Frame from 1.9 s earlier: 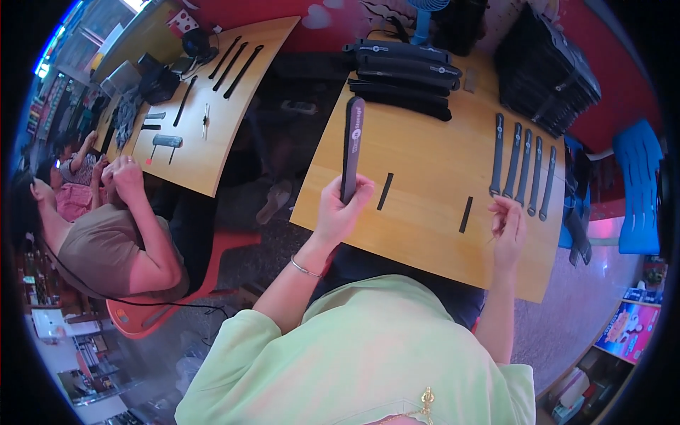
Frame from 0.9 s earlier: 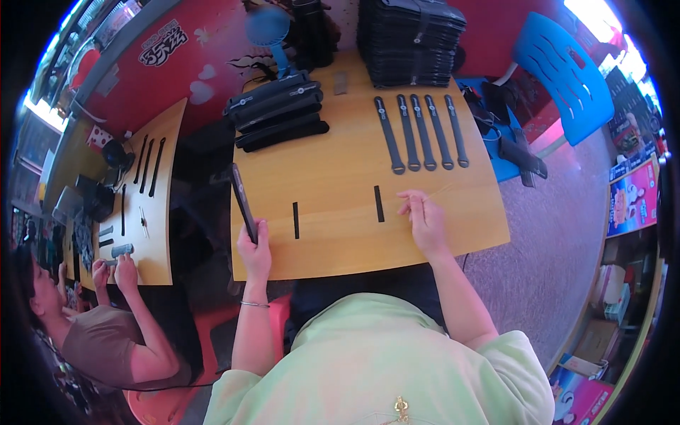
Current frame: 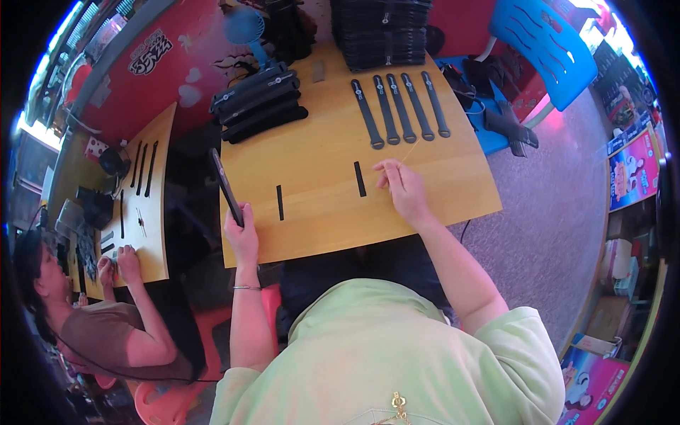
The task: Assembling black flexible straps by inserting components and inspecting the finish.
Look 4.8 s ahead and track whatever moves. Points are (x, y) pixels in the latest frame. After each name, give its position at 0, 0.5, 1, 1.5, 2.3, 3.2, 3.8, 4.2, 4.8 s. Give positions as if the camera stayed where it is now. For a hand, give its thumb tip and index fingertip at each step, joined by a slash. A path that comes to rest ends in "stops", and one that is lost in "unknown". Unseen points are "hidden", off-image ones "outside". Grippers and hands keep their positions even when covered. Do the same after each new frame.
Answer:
bunch of black straps: (227, 187) (230, 182) (236, 182) (235, 178) (235, 183) (227, 185) (227, 188) (229, 188) (247, 180)
thin wooden stick: (405, 159) (411, 152) (419, 151) (421, 150) (419, 153) (402, 159) (404, 155) (406, 155) (414, 152)
left hand: (248, 203)/(249, 205) (251, 198)/(250, 200) (254, 199)/(255, 202) (255, 198)/(255, 201) (256, 200)/(256, 203) (249, 201)/(251, 204) (251, 203)/(251, 205) (251, 203)/(252, 206) (253, 185)/(268, 167)
right hand: (391, 161)/(380, 167) (396, 153)/(384, 158) (405, 148)/(391, 154) (407, 150)/(394, 155) (405, 152)/(393, 158) (393, 157)/(384, 164) (388, 160)/(381, 167) (389, 162)/(382, 169) (396, 162)/(384, 163)

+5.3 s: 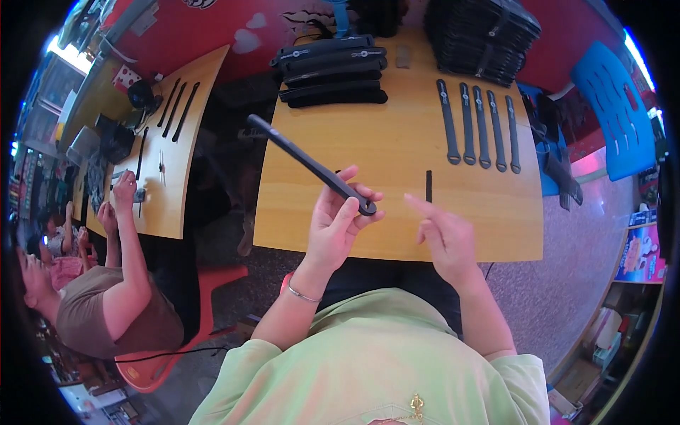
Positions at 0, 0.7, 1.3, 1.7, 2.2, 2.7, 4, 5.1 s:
bunch of black straps: (311, 165) (308, 187) (306, 189) (302, 196) (302, 202) (321, 273) (317, 261) (339, 261)
thin wooden stick: (456, 198) (398, 227) (396, 228) (397, 228) (403, 232) (399, 230) (379, 227) (387, 227)
left hand: (353, 194)/(354, 165) (372, 212)/(363, 175) (372, 214)/(361, 181) (374, 216)/(361, 184) (376, 218)/(364, 189) (385, 221)/(375, 209) (381, 217)/(373, 214) (386, 217)/(389, 213)
right hand: (423, 221)/(412, 194) (425, 237)/(411, 216) (416, 239)/(409, 217) (421, 240)/(410, 218) (419, 241)/(411, 216) (417, 241)/(408, 220) (396, 239)/(381, 232) (399, 238)/(384, 237)

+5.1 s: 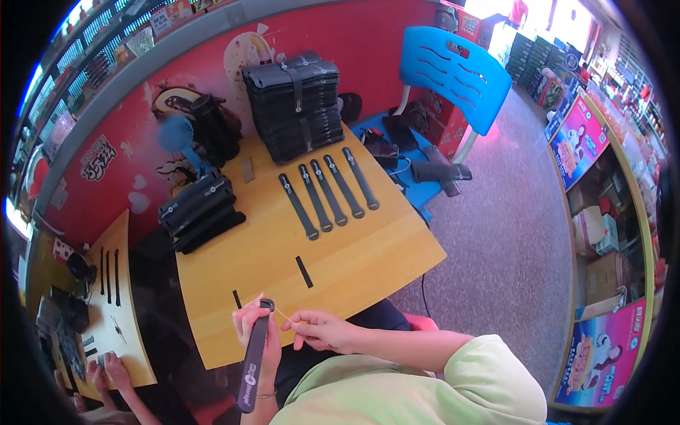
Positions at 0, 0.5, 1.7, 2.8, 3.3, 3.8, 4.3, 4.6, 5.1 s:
bunch of black straps: (254, 356) (252, 355) (251, 353) (234, 334) (225, 313) (252, 282) (259, 280) (261, 276) (257, 283)
left hand: (273, 311)/(269, 309) (275, 315)/(271, 311) (286, 312)/(268, 304) (289, 309)/(273, 301) (285, 310)/(272, 305) (298, 304)/(293, 299) (306, 307)/(296, 296) (306, 309)/(296, 291) (308, 311)/(301, 314)
right hand: (298, 321)/(288, 325) (298, 321)/(290, 325) (293, 316)/(289, 325) (297, 314)/(284, 297) (301, 314)/(289, 304) (316, 301)/(307, 297) (320, 300)/(311, 298) stops

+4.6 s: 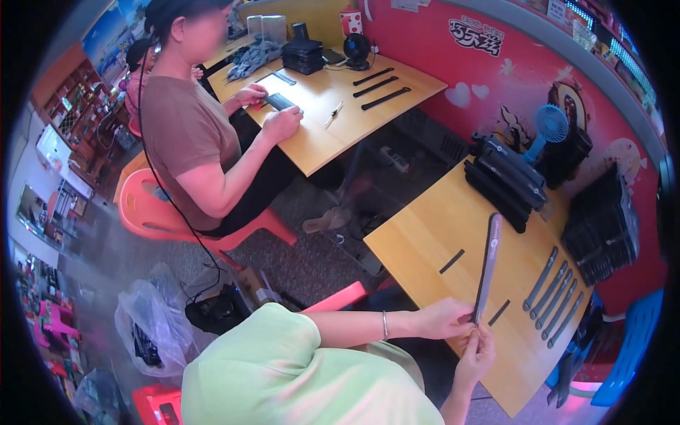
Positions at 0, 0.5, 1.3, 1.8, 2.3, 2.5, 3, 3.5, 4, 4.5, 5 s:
bunch of black straps: (488, 270) (481, 268) (480, 275) (465, 294) (471, 277) (466, 266) (464, 270) (464, 261) (473, 276) (471, 278) (481, 308)
single black strap: hidden hidden hidden (467, 301) (472, 284) (471, 273) (467, 275) (462, 266) (474, 287) (474, 289) (477, 314)
left hand: (475, 326)/(485, 309) (473, 328)/(464, 320) (463, 338)/(445, 334) (435, 339)/(424, 338) (457, 322)/(470, 313) (457, 302)/(468, 298) (447, 297)/(459, 297) (450, 278)/(459, 288) (458, 296)/(465, 304) (458, 299)/(467, 305) (461, 321)/(465, 332)
right hand: (477, 329)/(477, 322) (476, 331)/(476, 325) (483, 334)/(481, 325) (483, 336)/(488, 325) (462, 341)/(469, 333) (467, 340)/(475, 330) (480, 333)/(488, 322) (484, 331)/(494, 317) (466, 335)/(477, 320) (462, 337)/(469, 328) (484, 329)/(477, 323)

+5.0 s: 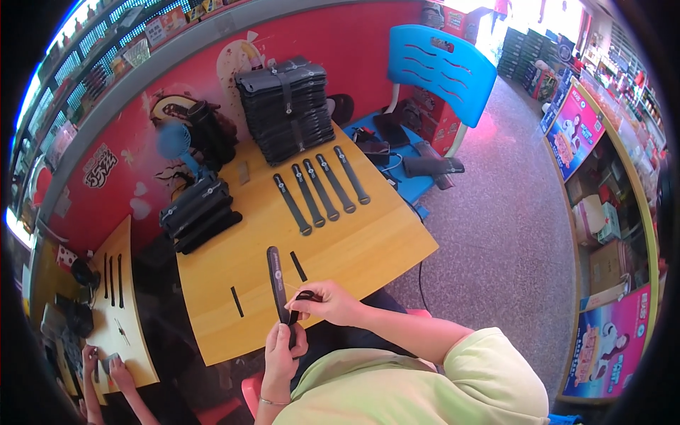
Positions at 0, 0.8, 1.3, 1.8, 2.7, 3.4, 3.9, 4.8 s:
bunch of black straps: (279, 295) (291, 321) (237, 326) (237, 298) (245, 294) (239, 294) (240, 293) (295, 305)
single black strap: (282, 304) (326, 267) (400, 165) (326, 227) (268, 187) (270, 211) (273, 212) (275, 215)
thin wooden stick: hidden hidden (430, 216) (394, 186) hidden hidden hidden hidden
left hand: (284, 320)/(303, 313) (282, 347)/(297, 348) (240, 345)/(255, 348) (239, 312)/(256, 309) (248, 307)/(264, 302) (244, 306)/(261, 302) (244, 305)/(262, 301) (295, 326)/(315, 322)
right hand: (296, 302)/(291, 305) (351, 219)/(343, 223) (441, 167)/(432, 163) (369, 205)/(363, 190) (279, 191)/(274, 177) (287, 240)/(288, 225) (285, 241)/(287, 222) (300, 306)/(294, 304)

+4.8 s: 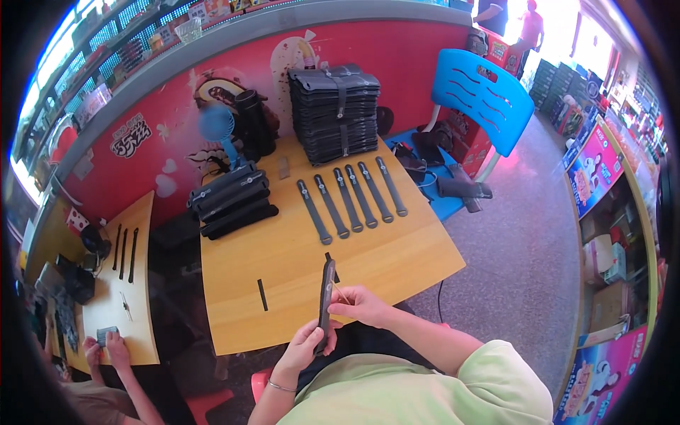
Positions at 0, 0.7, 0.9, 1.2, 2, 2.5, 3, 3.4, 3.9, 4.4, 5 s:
bunch of black straps: (325, 304) (297, 301) (261, 295) (251, 302) (251, 315) (268, 329) (263, 344) (263, 344) (272, 342) (262, 306) (269, 296)
left hand: (323, 324)/(342, 323) (321, 335)/(334, 323) (303, 319)/(305, 302) (294, 312)/(290, 297) (301, 310)/(290, 299) (309, 310)/(297, 304) (305, 313)/(296, 312) (305, 312)/(298, 313) (317, 317)/(300, 309) (307, 309)/(294, 304) (323, 311)/(314, 307)
right hand: (331, 305)/(325, 303) (343, 289)/(326, 290) (339, 296)/(321, 294) (331, 316)/(315, 300) (333, 315)/(319, 295) (332, 321)/(321, 301) (333, 317)/(313, 302) (325, 321)/(311, 303) (324, 315)/(313, 302) (327, 315)/(317, 306) (331, 316)/(321, 307)

